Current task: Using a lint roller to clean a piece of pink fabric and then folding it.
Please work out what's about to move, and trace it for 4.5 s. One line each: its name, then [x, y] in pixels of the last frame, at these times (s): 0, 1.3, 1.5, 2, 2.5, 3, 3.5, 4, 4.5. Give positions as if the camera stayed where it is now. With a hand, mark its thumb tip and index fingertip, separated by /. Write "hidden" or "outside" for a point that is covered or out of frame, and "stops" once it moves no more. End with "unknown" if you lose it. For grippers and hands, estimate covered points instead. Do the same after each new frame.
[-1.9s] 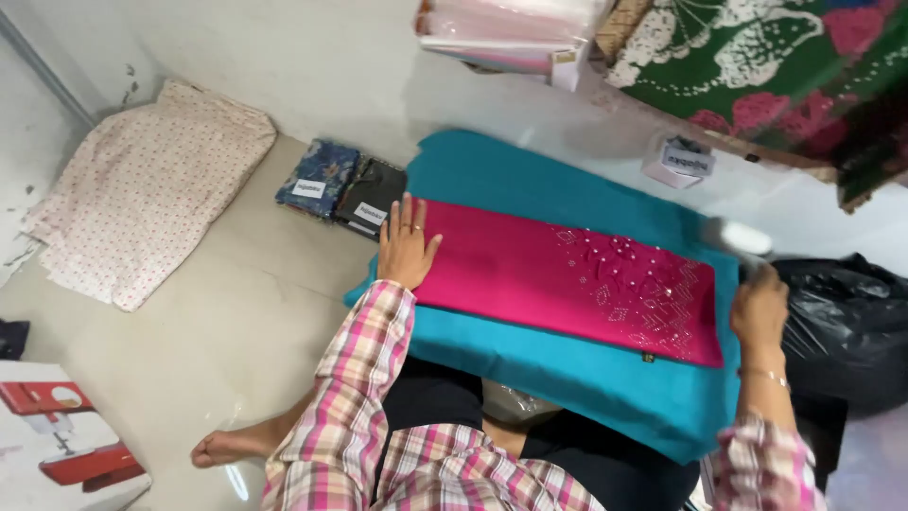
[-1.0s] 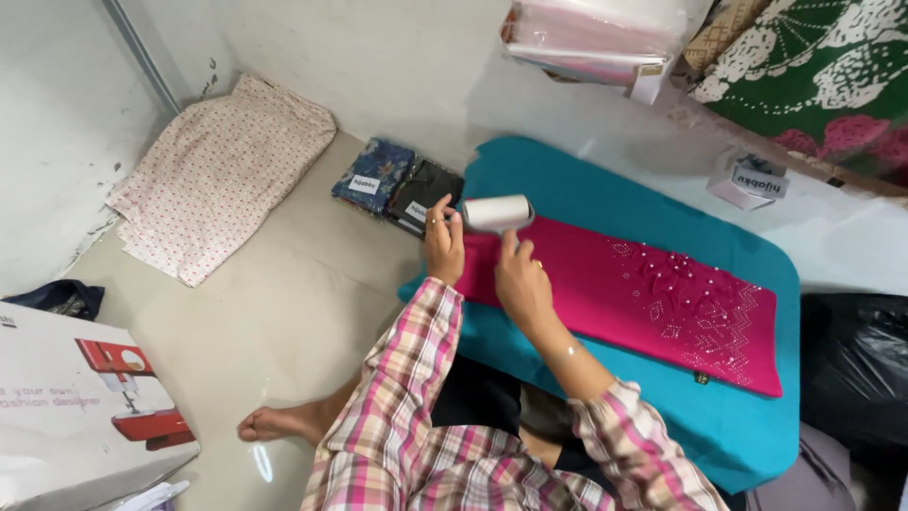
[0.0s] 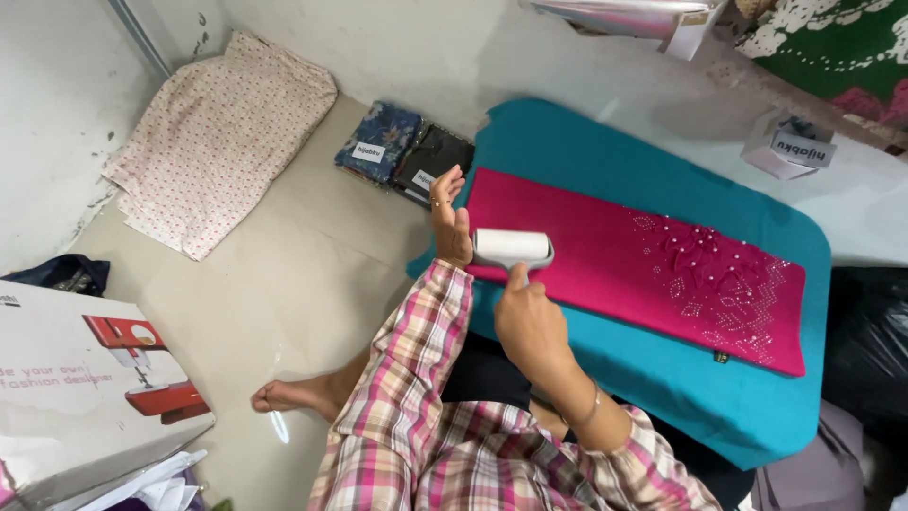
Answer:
white lint roller: [512, 253] [578, 238] [586, 221] [616, 234] [656, 299] [730, 281] [732, 280] [710, 276] [696, 291]
left hand: [462, 209]/[457, 166] [523, 247]/[509, 194] [523, 248]/[511, 194] [524, 255]/[509, 195] [533, 248]/[515, 201] [636, 281]/[635, 240] stops
right hand: [517, 303]/[525, 266] [572, 284]/[591, 254] [578, 266]/[600, 236] [601, 281]/[627, 252] [672, 357]/[680, 324] [714, 330]/[739, 301] [716, 327]/[739, 301] [703, 324]/[718, 294] [686, 342]/[705, 311]

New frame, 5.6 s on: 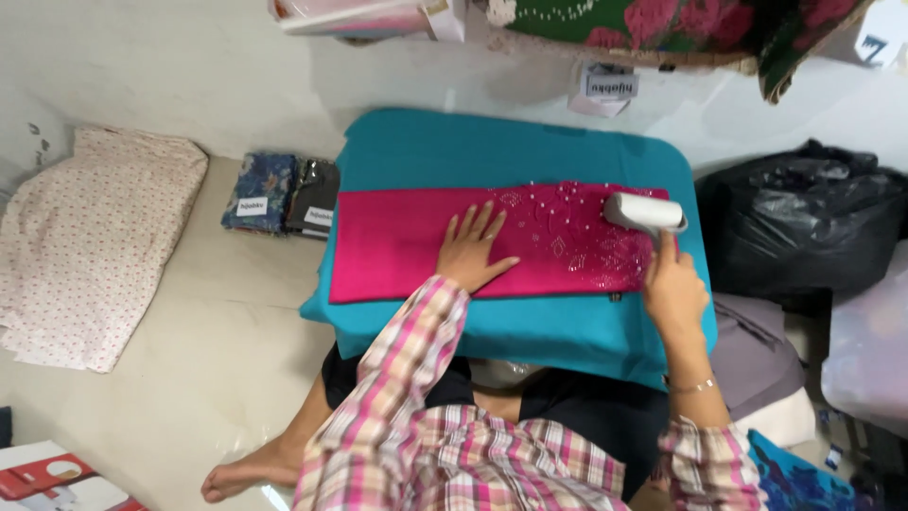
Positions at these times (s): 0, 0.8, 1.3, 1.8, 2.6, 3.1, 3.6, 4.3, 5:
white lint roller: [648, 217] [401, 211] [415, 236] [421, 263] [375, 205] [389, 254] [392, 255] [400, 250] [408, 273]
left hand: [516, 259]/[502, 213] [361, 229]/[361, 201] [347, 231]/[352, 197] [337, 230]/[346, 194] [336, 241]/[327, 194] [337, 243]/[321, 192] [339, 244]/[328, 198] [331, 235]/[326, 194] [348, 234]/[353, 197]
right hand: [655, 260]/[665, 233] [415, 253]/[414, 221] [440, 283]/[425, 249] [446, 318]/[431, 276] [391, 252]/[381, 215] [408, 305]/[396, 265] [412, 309]/[401, 269] [421, 299]/[408, 260] [432, 328]/[417, 287]

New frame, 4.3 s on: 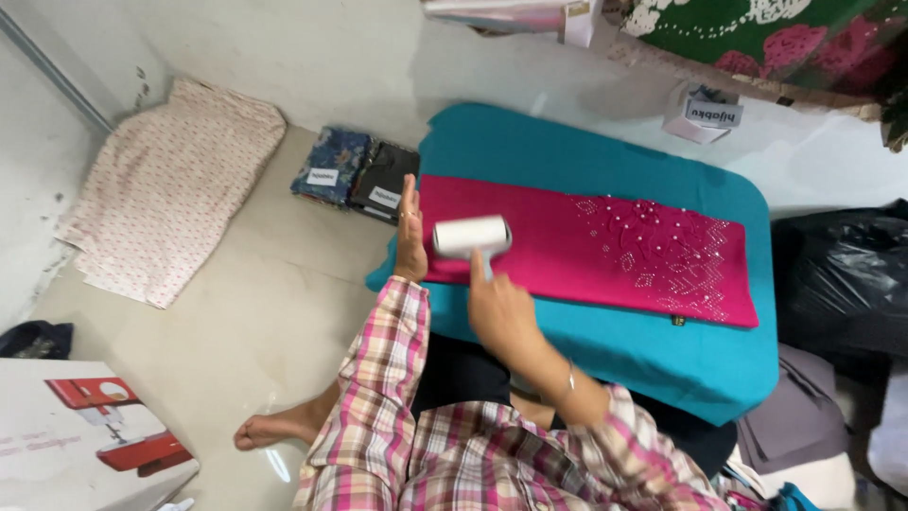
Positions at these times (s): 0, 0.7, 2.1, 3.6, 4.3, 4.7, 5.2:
white lint roller: [472, 241] [479, 265] [540, 257] [548, 267] [453, 189] [479, 239] [474, 213]
left hand: [412, 216]/[410, 177] [428, 218]/[434, 184] [481, 248]/[458, 205] [452, 221]/[434, 197] [437, 228]/[419, 185] [435, 230]/[417, 182] [433, 234]/[421, 178]
right hand: [486, 293]/[478, 253] [494, 323]/[485, 280] [545, 311]/[547, 269] [574, 319]/[571, 278] [472, 231]/[466, 200] [500, 296]/[490, 254] [487, 266]/[482, 228]

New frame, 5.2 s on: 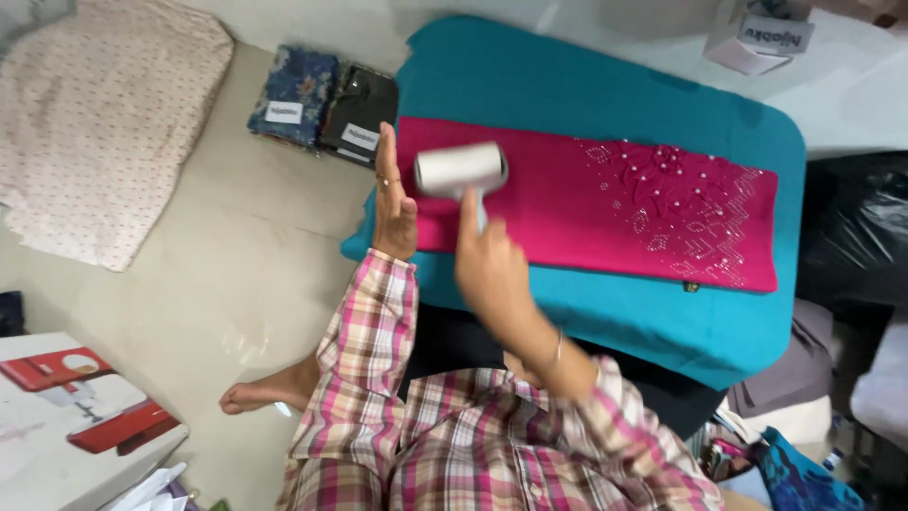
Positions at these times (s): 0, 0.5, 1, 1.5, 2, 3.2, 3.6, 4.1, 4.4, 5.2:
white lint roller: [461, 175] [465, 176] [491, 189] [548, 258] [561, 206] [723, 234] [825, 205] [841, 271] [796, 298] outside
left hand: [411, 208]/[393, 130] [429, 188]/[419, 135] [437, 178]/[437, 149] [471, 212]/[444, 155] [468, 219]/[442, 161] [621, 218]/[617, 174] [629, 229]/[619, 172] [639, 240]/[624, 170] [642, 247]/[624, 175] [628, 249]/[611, 177]
right hand: [479, 239]/[471, 193] [473, 241]/[472, 192] [507, 237]/[501, 194] [557, 317]/[557, 266] [562, 258]/[562, 213] [678, 279]/[697, 244] [767, 240]/[789, 213] [787, 307]/[805, 282] [745, 343]/[763, 309] outside

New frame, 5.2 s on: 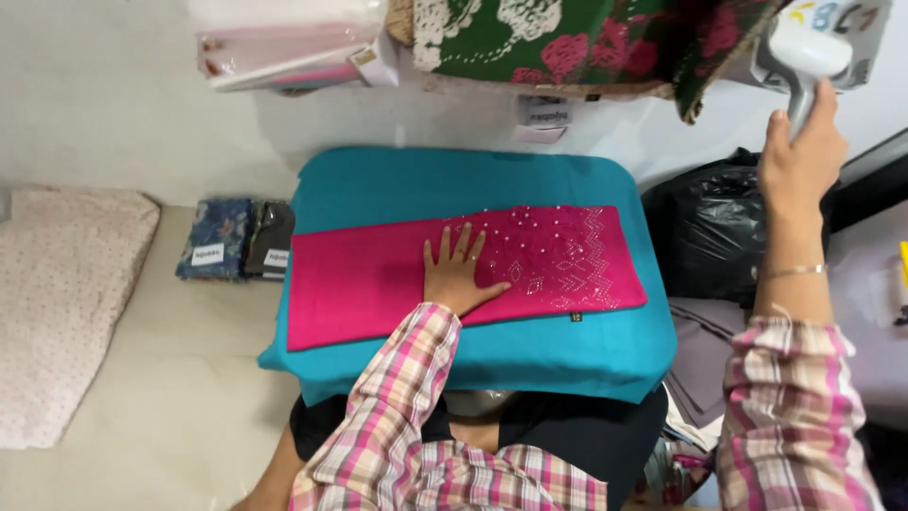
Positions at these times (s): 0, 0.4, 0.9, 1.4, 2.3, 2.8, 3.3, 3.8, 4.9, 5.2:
white lint roller: [804, 62] [765, 103] [718, 179] [718, 179] [718, 179] [718, 179] [517, 242] [354, 294] [392, 263] [397, 246]
pink beaded fabric: [465, 271] [465, 271] [465, 271] [478, 254] [472, 265] [473, 278] stops
left hand: [508, 287]/[480, 234] [459, 327]/[464, 280] [328, 323]/[344, 294] [290, 289]/[304, 270] [422, 275]/[416, 246] [378, 274]/[366, 241] [378, 266]/[366, 239] [332, 263]/[312, 224] [373, 261]/[362, 232] [387, 289]/[366, 255]
right hand: [783, 116]/[824, 80] [785, 167]/[768, 150] [611, 305]/[598, 274] [654, 248]/[646, 231] [490, 283]/[489, 248] [770, 219]/[754, 210] [712, 195]/[688, 192] [414, 330]/[392, 296] [436, 298]/[430, 263] [448, 274]/[445, 240]

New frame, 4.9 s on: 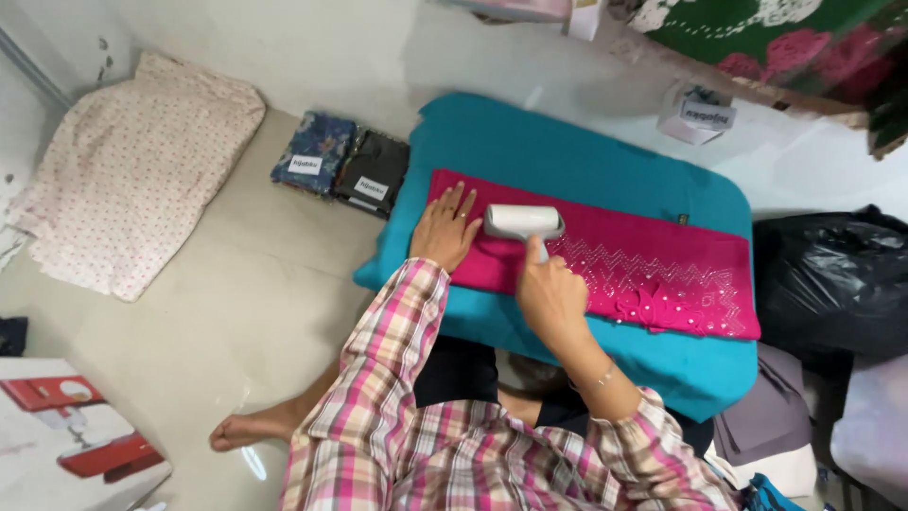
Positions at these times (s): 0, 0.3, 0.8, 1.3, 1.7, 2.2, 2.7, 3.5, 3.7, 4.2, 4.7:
white lint roller: [525, 227] [544, 211] [594, 254] [642, 242] [699, 236] [756, 260] [752, 272] [527, 234] [531, 241] [522, 221] [470, 216]
left hand: [479, 221]/[474, 190] [482, 253]/[469, 214] [540, 235]/[536, 206] [547, 251]/[536, 215] [549, 252]/[536, 213] [549, 254]/[535, 214] [545, 255]/[532, 216] [469, 238]/[466, 207] [470, 237]/[467, 206] [439, 210]/[442, 183] [427, 219]/[427, 185]
right hand: [538, 275]/[539, 239] [564, 254]/[569, 220] [604, 302]/[606, 267] [646, 291]/[653, 263] [688, 283]/[704, 257] [732, 303]/[755, 281] [730, 311]/[751, 293] [529, 298]/[535, 255] [532, 305]/[539, 264] [525, 272]/[530, 237] [485, 262]/[483, 227]

